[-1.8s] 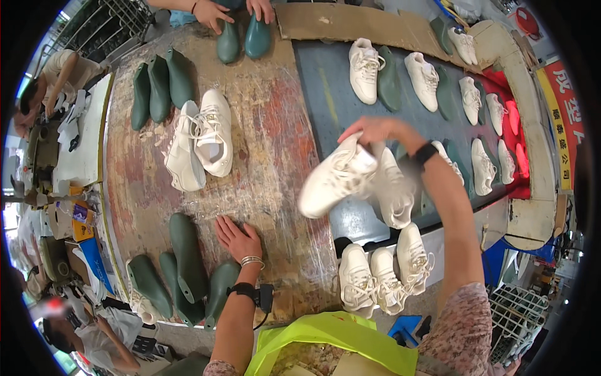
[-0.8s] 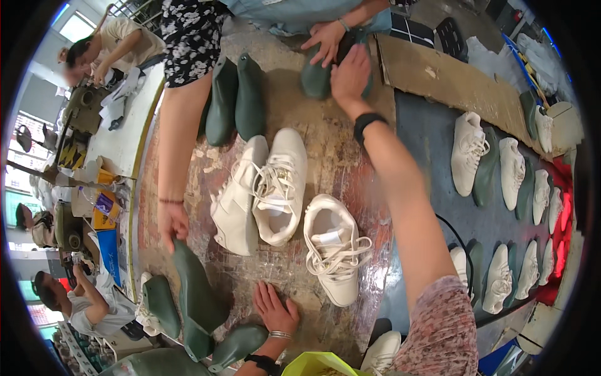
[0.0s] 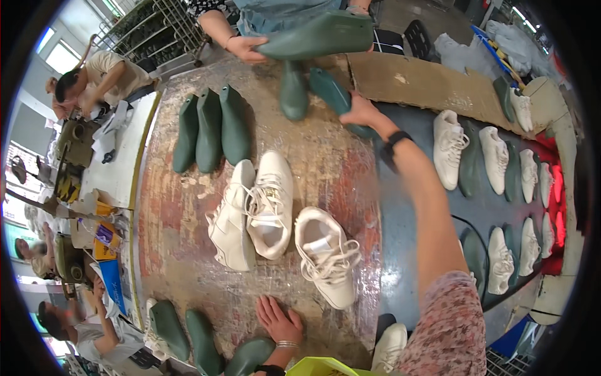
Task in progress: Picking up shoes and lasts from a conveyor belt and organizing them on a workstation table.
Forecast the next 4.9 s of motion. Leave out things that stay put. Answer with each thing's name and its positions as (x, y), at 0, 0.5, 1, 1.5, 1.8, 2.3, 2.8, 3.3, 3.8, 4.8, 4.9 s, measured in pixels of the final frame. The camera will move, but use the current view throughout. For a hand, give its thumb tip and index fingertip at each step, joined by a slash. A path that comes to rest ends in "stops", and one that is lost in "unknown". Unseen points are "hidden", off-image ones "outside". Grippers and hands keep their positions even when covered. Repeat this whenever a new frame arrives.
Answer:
white sneaker: (326, 257) (326, 257) (326, 257) (326, 257) (326, 257) (326, 257) (326, 257) (326, 252) (401, 157) (413, 153) (413, 153)
teal shoe last: (338, 99) (396, 177) (409, 206) (428, 286) stops
green shoe last: (294, 90) (294, 90) (294, 90) (294, 90) (294, 90) (304, 117) (408, 165) (431, 164) stops
right hand: (342, 122)/(354, 96) (422, 194)/(403, 159) (447, 218)/(421, 187) (396, 234)/(390, 235) (299, 89)/(323, 82) (303, 139)/(325, 111) (401, 173)/(413, 164) (324, 269)/(349, 222) (391, 157)/(421, 134) outside/(399, 363) (400, 371)/(399, 360)

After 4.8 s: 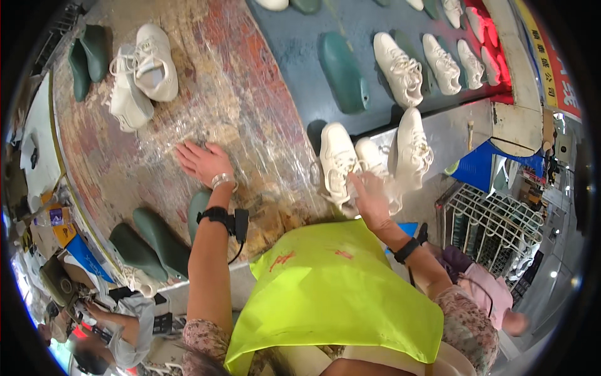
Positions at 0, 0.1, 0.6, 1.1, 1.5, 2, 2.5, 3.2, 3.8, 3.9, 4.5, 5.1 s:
white sneaker: (155, 62) (155, 62) (155, 62) (155, 62) (182, 62) (277, 142) (299, 188) stops
white sneaker: (128, 90) (128, 90) (128, 90) (128, 90) (134, 91) (230, 142) (228, 167) (251, 179) (246, 204) stops
white sneaker: (339, 163) (338, 168) (310, 80) (337, 77) stops
white sneaker: (412, 148) (412, 148) (412, 148) (412, 148) (412, 148) (412, 148) (416, 154) (378, 156) (375, 165) stops
white sneaker: (137, 280) (137, 280) (137, 280) (137, 280) (137, 280) (137, 280) (137, 280) (137, 280) (137, 280) (137, 280) (128, 262) (83, 288)
left hand: (206, 143)/(184, 141) (205, 144)/(184, 142) (205, 150)/(183, 147) (211, 146)/(189, 145) (154, 107)/(136, 110) (264, 178)/(251, 172) (278, 188)/(255, 184) (298, 207)/(279, 199) (211, 244)/(197, 238) (160, 258)/(146, 264) (145, 267)/(146, 271) (105, 309)/(104, 294)
right hand: (363, 198)/(355, 176) (361, 187)/(352, 170) (339, 101)/(328, 82) (177, 77)/(180, 63) (205, 75)/(206, 69) (289, 168)/(300, 149) (401, 180)/(406, 168) (351, 196)/(357, 182) (377, 192)/(377, 173) (374, 191)/(372, 174) (341, 205)/(335, 191) (312, 216)/(305, 202)

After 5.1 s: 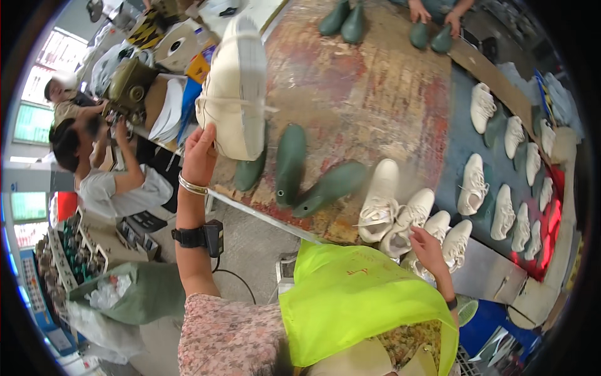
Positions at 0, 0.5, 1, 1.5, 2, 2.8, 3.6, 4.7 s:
white sneaker: (234, 89) (338, 102) (334, 106) (350, 129) (332, 126) (355, 134) stops
green shoe last: (332, 187) (332, 187) (332, 187) (332, 187) (332, 187) (332, 187) (357, 182) (468, 178)
left hand: (211, 124)/(226, 120) (294, 100)/(319, 98) (307, 109)/(318, 113) (350, 158)/(335, 154) (327, 155)/(322, 142) (357, 201)/(354, 184) (352, 211)/(349, 186) (353, 219)/(347, 210)
right hand: (413, 240)/(414, 229) (410, 248)/(411, 239) (404, 246)/(406, 236) (407, 252)/(408, 243) (401, 246)/(400, 240) (393, 240)/(406, 225) (400, 226)/(395, 196) (412, 232)/(415, 235)

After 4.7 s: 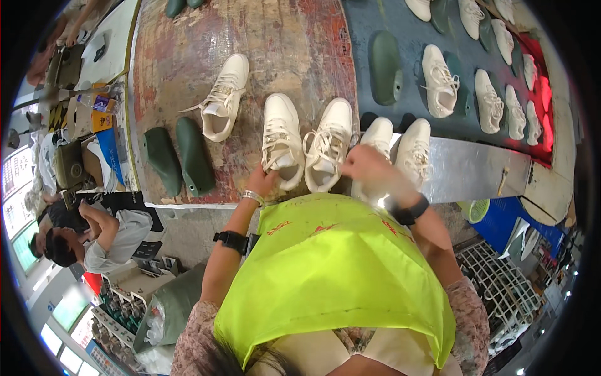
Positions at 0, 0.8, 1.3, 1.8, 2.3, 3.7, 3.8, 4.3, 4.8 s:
white sneaker: (329, 144) (380, 89) (456, 131) (448, 77) (333, 71) stops
white sneaker: (282, 140) (285, 137) (354, 50) (401, 32) (274, 51) (315, 35) (315, 35) (315, 35) (288, 45)
white sneaker: (374, 150) (374, 150) (374, 150) (374, 150) (374, 150) (379, 155) (377, 157) (403, 152) (409, 155)
left hand: (279, 168)/(272, 161) (272, 159)/(268, 157) (324, 70)/(321, 72) (359, 44)/(356, 46) (247, 81)/(245, 84) (290, 122)/(287, 118) (297, 129)/(295, 124) (317, 94)/(305, 71) (296, 84)/(286, 80)
right hand: (344, 159)/(352, 160) (391, 106)/(394, 118) (449, 167)/(442, 167) (441, 112)/(434, 113) (407, 131)/(415, 111) (382, 185)/(393, 166) (373, 183)/(383, 164) (403, 171)/(405, 161) (406, 175)/(414, 169)

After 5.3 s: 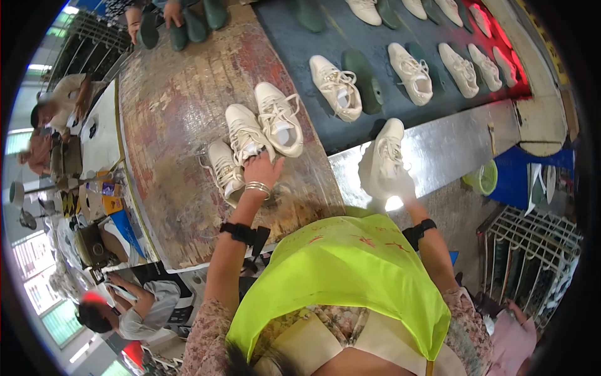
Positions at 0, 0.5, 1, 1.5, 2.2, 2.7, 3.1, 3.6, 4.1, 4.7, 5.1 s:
white sneaker: (279, 118) (285, 131) (305, 155) (312, 157) (308, 160) (302, 158) (305, 159) (307, 155) (302, 150) (301, 2) (311, 5)
white sneaker: (247, 135) (265, 179) stops
white sneaker: (386, 160) (377, 160) (380, 154) (391, 156) (382, 154) (375, 154) (380, 158) (366, 147) (356, 153) stops
left hand: (283, 160)/(268, 158) (295, 174)/(286, 159) (307, 208)/(302, 185) (302, 207)/(302, 187) (303, 201)/(304, 188) (301, 201)/(300, 188) (303, 205)/(304, 192) (308, 212)/(307, 194) (300, 210)/(297, 198) (283, 201)/(274, 187) (280, 204)/(275, 192)
right hand: (385, 179)/(394, 166) (384, 184)/(379, 188) (382, 179)/(382, 175) (387, 177)/(383, 178) (385, 177)/(384, 173) (378, 179)/(377, 176) (387, 187)/(386, 183) (377, 170)/(376, 164) (310, 163)/(292, 169) (296, 16)/outside (330, 63)/(331, 50)

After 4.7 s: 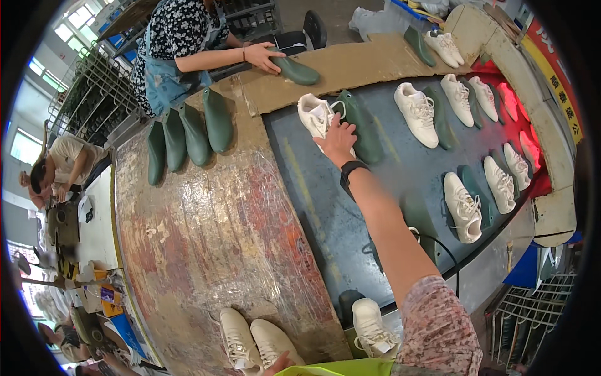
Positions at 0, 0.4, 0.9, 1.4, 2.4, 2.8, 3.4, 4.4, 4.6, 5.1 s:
white sneaker: (324, 122) (338, 136) stops
white sneaker: (374, 328) (374, 328) (367, 333) (358, 288) (345, 291) stops
white sneaker: (239, 340) (239, 340) (239, 340) (239, 340) (241, 333) (241, 333) (244, 329) (245, 319) (238, 329) (232, 318)
green shoe last: (218, 120) (218, 120) (218, 120) (218, 120) (218, 120) (205, 127) (215, 169) (212, 286) stops
left hand: (293, 363)/(284, 350) (290, 366)/(285, 356) (272, 368)/(260, 357) (274, 374)/(260, 363) (245, 346)/(234, 340) (246, 350)/(235, 342) (240, 343)/(233, 337) (235, 333)/(228, 325) (235, 334)/(228, 327) (228, 327)/(223, 320)
right hand: (315, 139)/(339, 111) (355, 227)/(357, 204) (368, 350)/(383, 321) (373, 282)/(372, 268) (265, 185)/(270, 171) (221, 132)/(232, 138) (255, 186)/(258, 186) (378, 270)/(381, 260) (380, 287)/(385, 275) (383, 290)/(395, 279)

